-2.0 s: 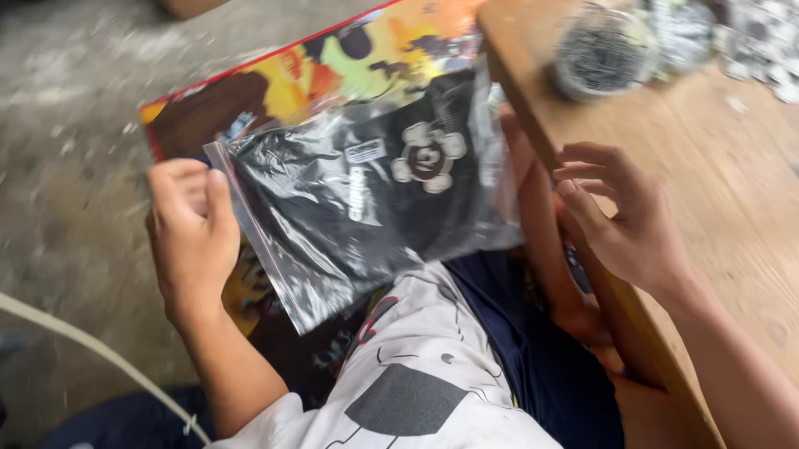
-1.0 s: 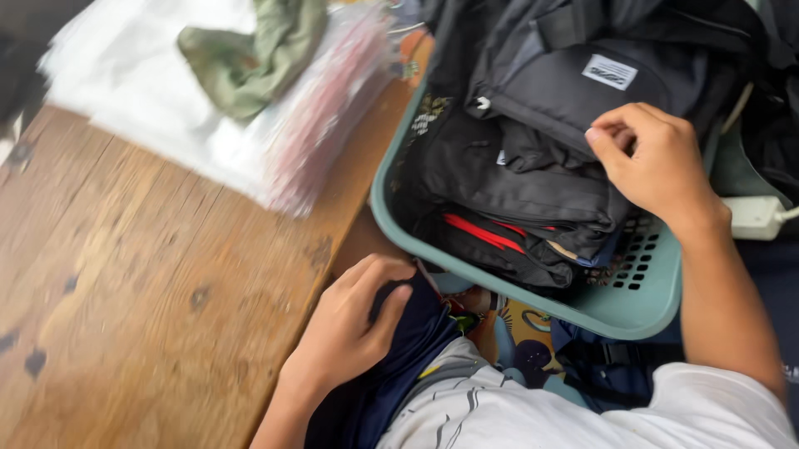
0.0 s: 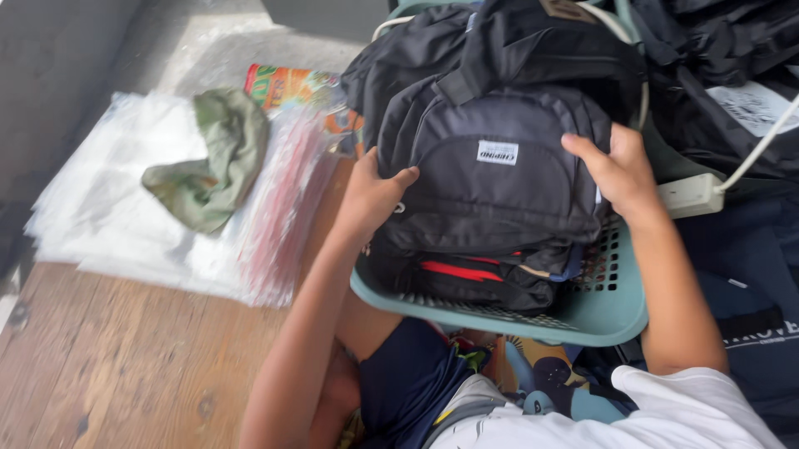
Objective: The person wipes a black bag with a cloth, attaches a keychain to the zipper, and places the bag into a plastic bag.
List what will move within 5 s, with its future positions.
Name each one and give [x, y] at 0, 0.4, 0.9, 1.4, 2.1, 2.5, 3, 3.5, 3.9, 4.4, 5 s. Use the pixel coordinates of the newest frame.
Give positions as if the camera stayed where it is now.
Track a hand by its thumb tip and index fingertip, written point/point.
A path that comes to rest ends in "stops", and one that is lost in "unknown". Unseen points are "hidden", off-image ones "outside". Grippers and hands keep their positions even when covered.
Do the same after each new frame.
black and grey sling bag with white label: [493, 168] [258, 342] outside stops
light green cloth: [215, 162] [215, 162] [215, 162] [212, 171] outside [43, 440] outside [233, 409] [71, 439] [65, 387] [157, 358]
left hand: [416, 164]/[395, 152] outside/[68, 434] outside outside outside outside outside outside outside outside outside
right hand: [564, 129]/[576, 139] [381, 296]/[360, 266] [205, 419]/[218, 382] [161, 214]/[181, 144] outside outside outside [211, 403]/[182, 421] [60, 444]/outside [54, 382]/[25, 411] [170, 357]/[122, 366]

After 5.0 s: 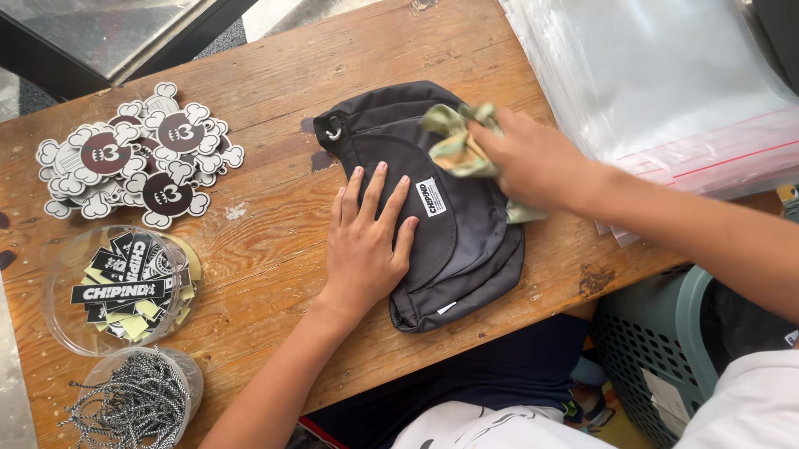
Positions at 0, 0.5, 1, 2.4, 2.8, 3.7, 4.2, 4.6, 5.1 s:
light green cloth: [464, 146] [524, 261] [477, 294] [463, 308] [522, 229] [394, 171] [438, 158] [423, 169] [403, 140]
left hand: [414, 220]/[409, 180] [413, 219]/[410, 179] [418, 222]/[420, 204] [450, 260]/[440, 263] [434, 253]/[453, 244] [452, 257]/[432, 252] [430, 243]/[421, 238] [393, 221]/[393, 198] [416, 233]/[383, 178]
right hand: [502, 165]/[470, 129] [547, 270]/[518, 226] [492, 293]/[482, 272] [451, 323]/[444, 321] [521, 245]/[521, 203] [406, 173]/[378, 163] [454, 179]/[443, 149] [454, 209]/[420, 192] [431, 142]/[415, 122]

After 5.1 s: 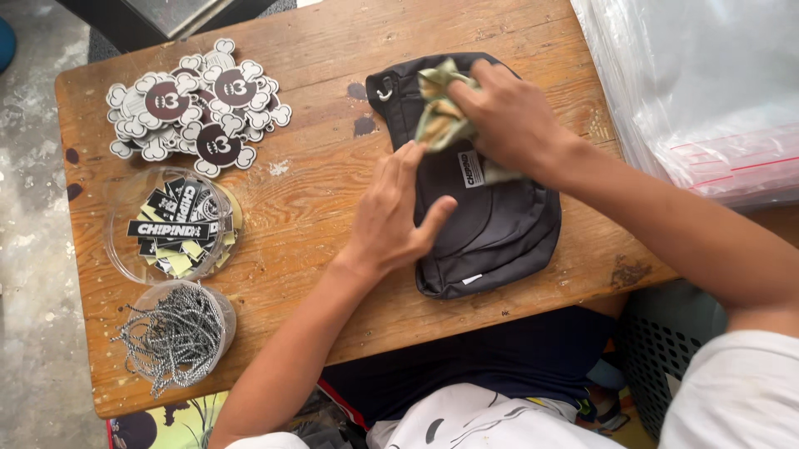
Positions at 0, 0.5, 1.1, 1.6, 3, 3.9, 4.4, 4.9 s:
light green cloth: [447, 115] [497, 174] [512, 166] [511, 170] [441, 192] [438, 194] [417, 156] [455, 207]
left hand: [454, 203]/[426, 146] [484, 231]/[454, 195] [470, 215]/[462, 201] [409, 239]/[414, 210] [359, 170]/[361, 178] [380, 192]/[378, 153] [376, 194]/[373, 156] [399, 201]/[423, 169]
right hand: [475, 119]/[462, 97] [513, 188]/[517, 159] [527, 178]/[529, 156] [532, 179]/[531, 161] [436, 225]/[433, 209] [442, 218]/[432, 202] [405, 201]/[395, 189] [471, 223]/[445, 190]

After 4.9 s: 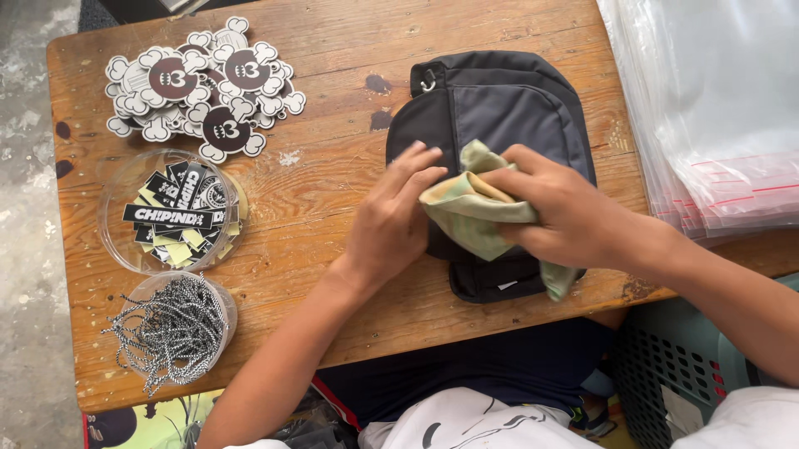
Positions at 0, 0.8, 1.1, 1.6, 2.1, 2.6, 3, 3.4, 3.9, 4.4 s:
black and grey sling bag with white label: [497, 168] [497, 168] [497, 168] [497, 168] [497, 168] [497, 168] [497, 168] [497, 168] [504, 185] [492, 181]
light green cloth: [481, 210] [459, 207] [500, 220] [536, 167] [505, 234] [543, 300] [652, 279] [684, 284] [621, 286] [572, 48]
left hand: [419, 199]/[449, 168] [424, 205]/[436, 162] [425, 219]/[471, 176] [430, 217]/[474, 177] [432, 220]/[476, 180] [429, 223]/[479, 186] [458, 226]/[497, 215] [634, 246]/[560, 245] [576, 219]/[549, 231] [556, 216]/[535, 231]
right hand: [495, 226]/[471, 191] [472, 228]/[457, 213] [514, 205]/[506, 191] [561, 168]/[552, 149] [520, 240]/[511, 220] [559, 294]/[552, 292] [668, 288]/[657, 260] [694, 286]/[692, 268] [601, 285]/[604, 260] [568, 51]/[565, 51]

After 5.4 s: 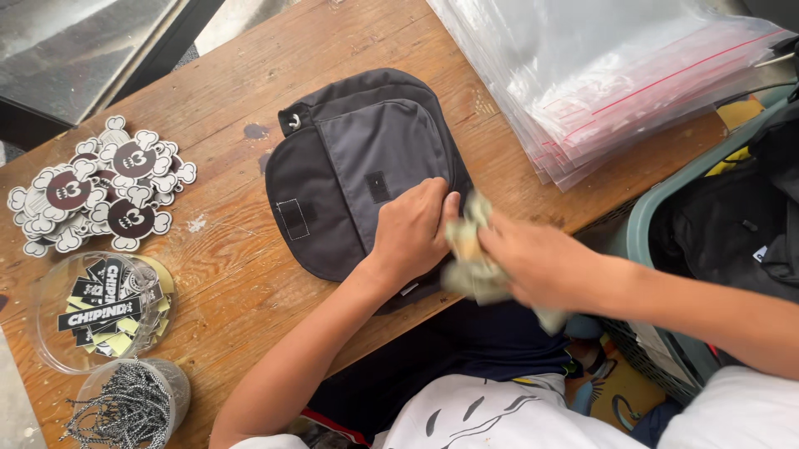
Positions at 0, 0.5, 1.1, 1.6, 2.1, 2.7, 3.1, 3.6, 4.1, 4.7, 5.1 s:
light green cloth: [481, 256] [480, 242] [480, 234] [478, 243] [478, 243] [469, 232] [454, 211] [494, 166] [412, 105] [279, 136] [362, 297]
left hand: [454, 196]/[442, 209] [408, 231]/[408, 201] [310, 220]/[297, 176] [310, 230]/[333, 198] [310, 227]/[333, 194] [332, 236]/[357, 205] [327, 259]/[365, 219] [274, 262]/[325, 216] [326, 218]/[316, 204] [326, 218]/[303, 211] [328, 216]/[308, 213]
right hand: [521, 277]/[482, 235] [504, 248]/[462, 214] [519, 228]/[470, 211] [374, 189]/[368, 180] [405, 131]/[421, 148] [511, 288]/[453, 219] [504, 222]/[438, 192] [478, 167]/[462, 140] [423, 107]/[418, 107] [313, 144]/[284, 118] [411, 302]/[393, 302]

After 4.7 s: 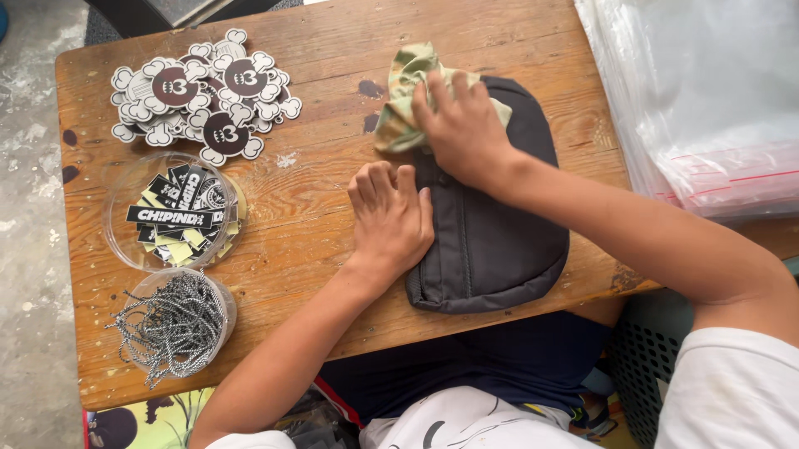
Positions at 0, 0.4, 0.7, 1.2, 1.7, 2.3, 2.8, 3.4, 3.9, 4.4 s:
light green cloth: [418, 100] [462, 284] [521, 246] [506, 114] [494, 121] [512, 201] [469, 210] [504, 139] [461, 83] [528, 340]
left hand: [425, 195]/[406, 181] [425, 194]/[407, 184] [451, 198]/[451, 162] [470, 222]/[477, 168] [470, 216]/[471, 163] [464, 218]/[473, 165] [435, 198]/[442, 153] [447, 208]/[440, 165] stops
right hand: [435, 119]/[420, 84] [492, 304]/[474, 299] [574, 268]/[552, 232] [529, 116]/[527, 94] [529, 148]/[511, 118] [532, 228]/[522, 197] [507, 232]/[493, 195] [562, 143]/[556, 133] [484, 101]/[481, 74] [550, 352]/[518, 327]

